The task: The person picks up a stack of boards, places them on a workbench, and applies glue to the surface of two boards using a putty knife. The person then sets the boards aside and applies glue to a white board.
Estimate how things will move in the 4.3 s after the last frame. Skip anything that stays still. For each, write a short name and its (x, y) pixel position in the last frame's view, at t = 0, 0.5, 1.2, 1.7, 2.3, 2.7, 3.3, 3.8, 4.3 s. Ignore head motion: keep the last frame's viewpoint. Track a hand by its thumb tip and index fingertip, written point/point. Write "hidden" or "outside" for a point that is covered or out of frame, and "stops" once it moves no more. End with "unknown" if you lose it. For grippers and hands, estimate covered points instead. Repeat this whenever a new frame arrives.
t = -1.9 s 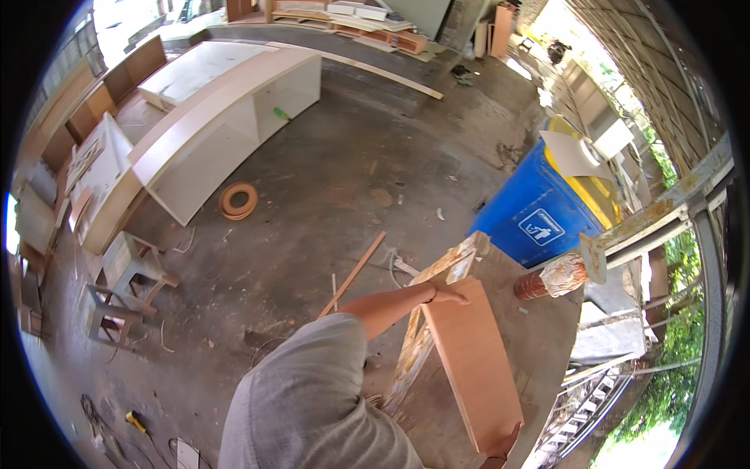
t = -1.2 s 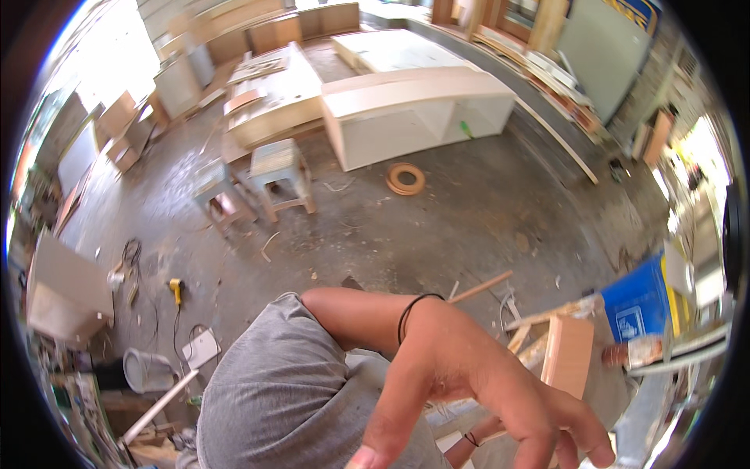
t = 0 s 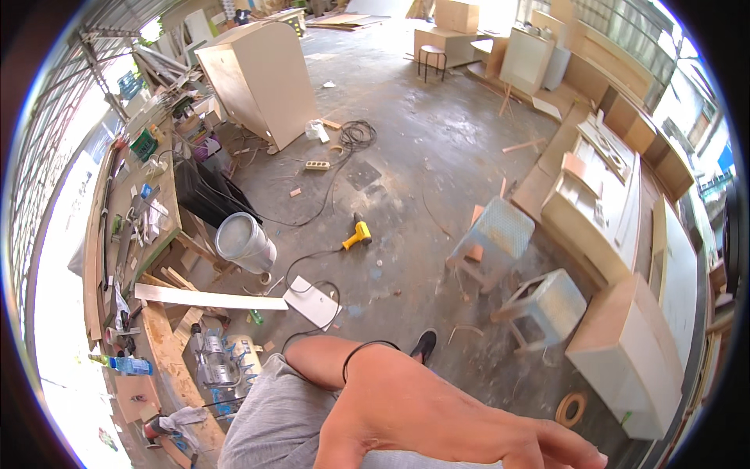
stack of wide wood-grain panels with dark backs: (582, 174) (582, 174) (582, 174) (582, 174) (582, 174) (587, 181) (591, 172) (596, 149) (549, 75)
left hand: outside (424, 100)/(506, 75) (418, 153)/(412, 156) (445, 139)/(437, 144) (489, 99)/(484, 101) (513, 112)/(511, 111) (524, 118)/(522, 118) (509, 118)/(506, 119) (520, 87)/(524, 98)
right hand: (467, 418)/(473, 415) (500, 239)/(503, 237) (493, 245)/(494, 250) (536, 169)/(532, 175) (578, 179)/(570, 184) (578, 189)/(573, 194) (580, 176)/(577, 183) (589, 157)/(590, 164) (563, 90)/(563, 90)

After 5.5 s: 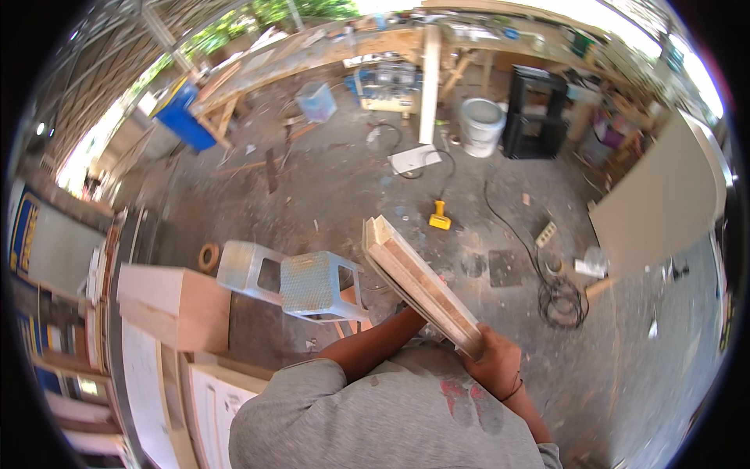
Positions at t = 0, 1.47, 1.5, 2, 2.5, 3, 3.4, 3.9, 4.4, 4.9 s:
stack of wide wood-grain panels with dark backs: (420, 285) (319, 83) (316, 82) (259, 84) (249, 66) (247, 55) (250, 55) (258, 56) (260, 51) (264, 54)
left hand: (422, 279)/(439, 276) (307, 123)/(319, 126) (306, 121)/(317, 124) (263, 117)/(273, 118) (257, 89)/(262, 94) (255, 74)/(260, 78) (253, 68)/(261, 71) (259, 67)/(268, 69) (247, 63)/(249, 67) (253, 69)/(248, 74)
right hand: (466, 355)/(479, 328) (359, 89)/(358, 85) (357, 87)/(355, 84) (286, 77)/(290, 74) (276, 62)/(277, 61) (268, 51)/(269, 52) (269, 52)/(273, 52) (271, 55)/(281, 55) (286, 44)/(292, 42) (281, 56)/(291, 52)

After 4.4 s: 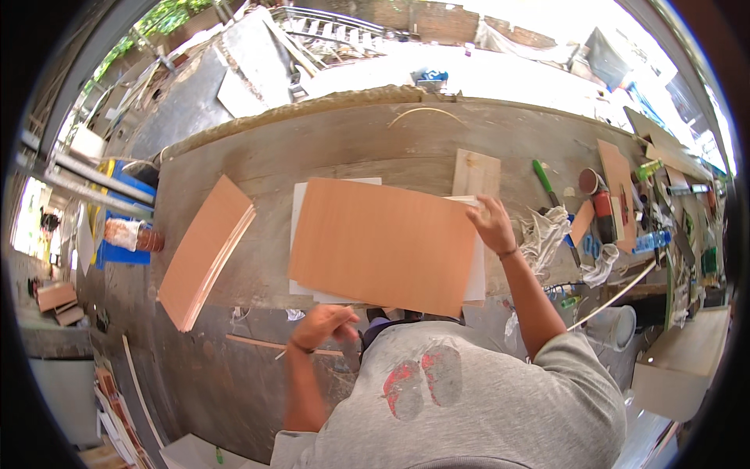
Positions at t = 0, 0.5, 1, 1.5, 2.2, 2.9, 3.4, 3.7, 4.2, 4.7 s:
stack of wide wood-grain panels with dark backs: (383, 244) (388, 244) (398, 248) (419, 185) (404, 259) (406, 259) (407, 261) (404, 250) (404, 244) (397, 247)
left hand: (346, 308)/(355, 321) (318, 235)/(293, 232) (314, 253)/(304, 249) (352, 191)/(329, 169) (308, 265)/(314, 254) (330, 272)/(321, 266) (334, 277)/(311, 268) (325, 257)/(305, 242) (343, 257)/(320, 242) (345, 259)/(323, 242)
right hand: (468, 214)/(477, 199) (455, 269)/(474, 245) (462, 248)/(468, 238) (511, 219)/(510, 210) (494, 262)/(492, 252) (488, 256)/(495, 234) (489, 263)/(496, 239) (484, 260)/(491, 236) (448, 249)/(459, 215) (426, 227)/(439, 202)

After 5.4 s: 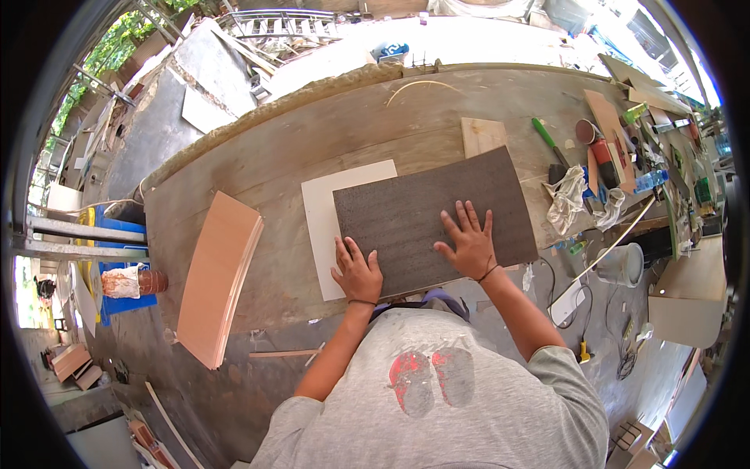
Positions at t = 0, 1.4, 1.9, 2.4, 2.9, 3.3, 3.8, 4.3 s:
glue bottle wrapped in rag: (132, 281) (132, 281) (132, 281) (132, 281) (132, 281) (136, 275) (135, 242) (368, 322)
glue-stained putty knife: hidden hidden hidden (91, 297) (97, 278) (100, 267) (77, 192) (596, 361)
left hand: (375, 253)/(348, 239) (396, 255)/(379, 226) (380, 250)/(365, 223) (218, 274)/(193, 285) (140, 275)/(135, 284) (132, 263)/(126, 280) (137, 241)/(122, 215) (359, 334)/(351, 284)
right hand: (440, 243)/(447, 214) (442, 244)/(445, 217) (563, 225)/(561, 214) (527, 216)/(531, 196) (428, 238)/(435, 215) (427, 260)/(437, 239) (401, 265)/(415, 230) (446, 275)/(451, 250)

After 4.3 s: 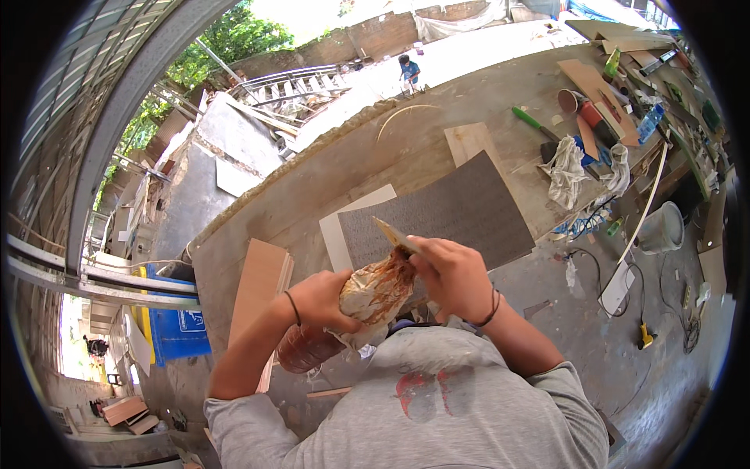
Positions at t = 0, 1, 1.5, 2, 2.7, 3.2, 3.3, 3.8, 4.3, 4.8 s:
stack of wide wood-grain panels with dark backs: (439, 219) (439, 219) (439, 219) (439, 219) (439, 219) (439, 219) (439, 219) (439, 219) (429, 242) (430, 243)
glue bottle wrapped in rag: (352, 307) (357, 264) (385, 233) (349, 236) (288, 226) (280, 187) (277, 177) (274, 179) stops
glue-stained putty knife: (396, 236) (628, 247) (633, 260) (589, 208) (347, 215) (396, 219) (411, 228) (427, 251) (470, 193) (488, 178)
left hand: (359, 328)/(354, 289) (354, 280)/(328, 240) (365, 257)/(343, 208) (341, 267)/(325, 213) (308, 259)/(287, 205) (298, 206)/(276, 177) (295, 192)/(273, 170) (292, 183)/(263, 182) (376, 280)/(358, 272) (363, 279)/(351, 282)
right hand: (415, 259)/(416, 236) (619, 264)/(626, 258) (623, 279)/(629, 273) (545, 237)/(550, 215) (443, 226)/(429, 206) (474, 243)/(477, 226) (480, 250)/(487, 233) (494, 268)/(502, 251) (518, 207)/(525, 198) (526, 185)/(515, 180)

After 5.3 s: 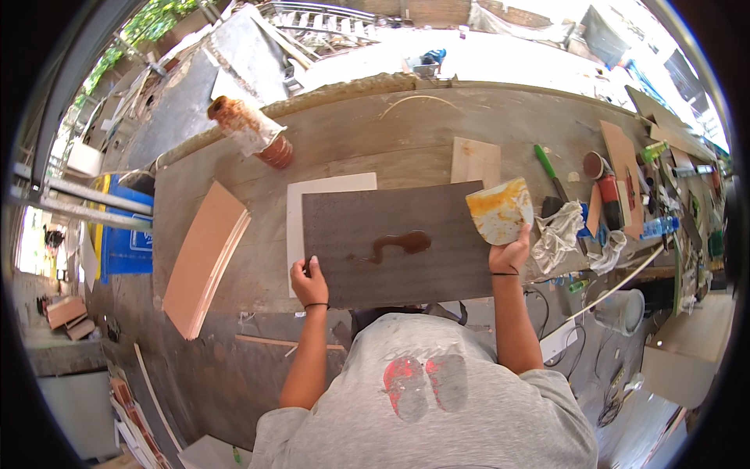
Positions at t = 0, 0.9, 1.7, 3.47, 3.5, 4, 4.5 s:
stack of wide wood-grain panels with dark backs: (396, 245) (399, 243) (401, 238) (414, 238) stops
glue-stained putty knife: (500, 211) (428, 214) (424, 243) (379, 219) (384, 214) (370, 219) (388, 215)
left hand: (314, 258)/(305, 262) (325, 254)/(314, 253) (326, 254)/(316, 257) (333, 258)/(318, 258) stops
right hand: (529, 224)/(521, 209) (464, 216)/(459, 192) (433, 222)/(417, 220) (383, 211)/(378, 178) (391, 214)/(388, 182) (386, 216)/(383, 191) (407, 214)/(406, 187)

